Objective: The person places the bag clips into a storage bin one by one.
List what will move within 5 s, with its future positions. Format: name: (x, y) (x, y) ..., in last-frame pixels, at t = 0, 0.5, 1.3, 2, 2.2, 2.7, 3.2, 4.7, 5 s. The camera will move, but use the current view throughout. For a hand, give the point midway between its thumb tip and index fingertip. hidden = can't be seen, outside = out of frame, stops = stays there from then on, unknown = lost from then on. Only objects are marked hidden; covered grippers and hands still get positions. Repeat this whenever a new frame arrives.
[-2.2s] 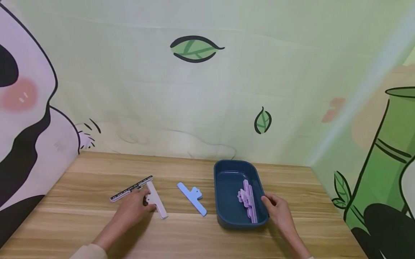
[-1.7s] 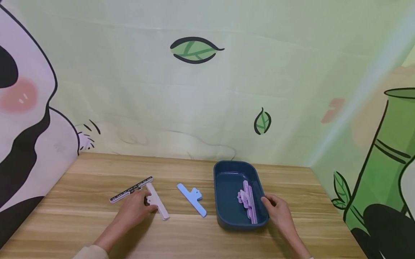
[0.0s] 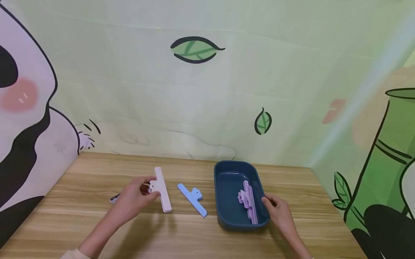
white paw-shaped bag clip: (161, 189) (163, 187) (184, 187) (206, 186) (211, 187) (221, 188) (232, 190) (237, 197) (237, 197)
left hand: (160, 182) (162, 179) (181, 179) (201, 178) (207, 179) (216, 179) (226, 180) (234, 187) (233, 187)

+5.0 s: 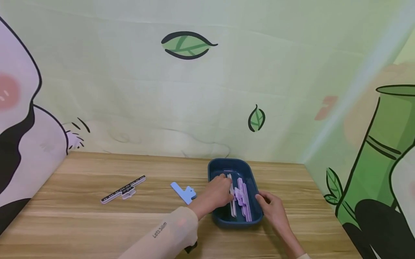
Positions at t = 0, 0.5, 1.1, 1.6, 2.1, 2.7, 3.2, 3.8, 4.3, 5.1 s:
left hand: (228, 185) (227, 179) (225, 177) (213, 176) (197, 176) (175, 177) (153, 177) (135, 182) (132, 189) (134, 186)

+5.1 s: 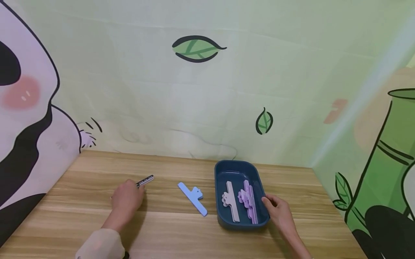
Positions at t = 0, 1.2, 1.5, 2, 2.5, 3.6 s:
black patterned bag clip: (137, 185) (138, 184) (135, 184) (129, 180) (127, 177) (131, 170)
left hand: (143, 185) (142, 184) (139, 183) (135, 178) (132, 174) (133, 167)

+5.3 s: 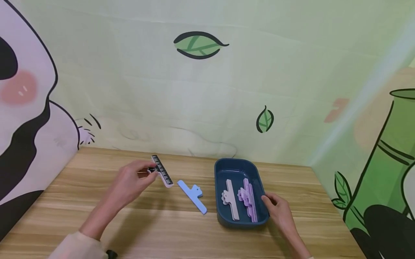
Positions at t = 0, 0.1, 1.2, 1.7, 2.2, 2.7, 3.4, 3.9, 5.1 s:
black patterned bag clip: (161, 170) (163, 170) (188, 174) (202, 179) (212, 183) (223, 187) (232, 194) (234, 196) (236, 199)
left hand: (159, 167) (160, 167) (184, 170) (196, 173) (207, 176) (218, 179) (227, 184) (230, 188) (225, 181)

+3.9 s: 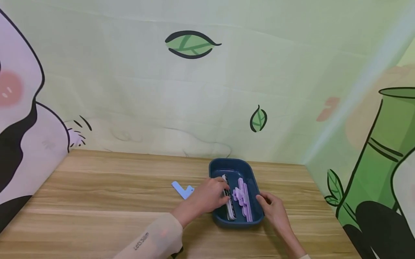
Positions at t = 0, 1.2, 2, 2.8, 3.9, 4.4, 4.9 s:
light blue bag clip: (185, 194) (185, 194) (185, 194) (185, 194) (185, 194) (190, 200) (189, 200)
left hand: (225, 188) (220, 181) (201, 175) (191, 179) (194, 188) stops

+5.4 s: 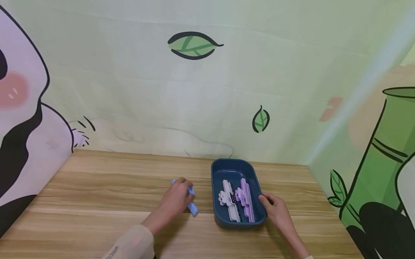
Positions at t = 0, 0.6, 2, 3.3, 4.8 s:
light blue bag clip: (188, 199) (185, 197) (170, 195) (169, 193) (203, 188)
left hand: (190, 186) (188, 183) (173, 183) (174, 180) (206, 175)

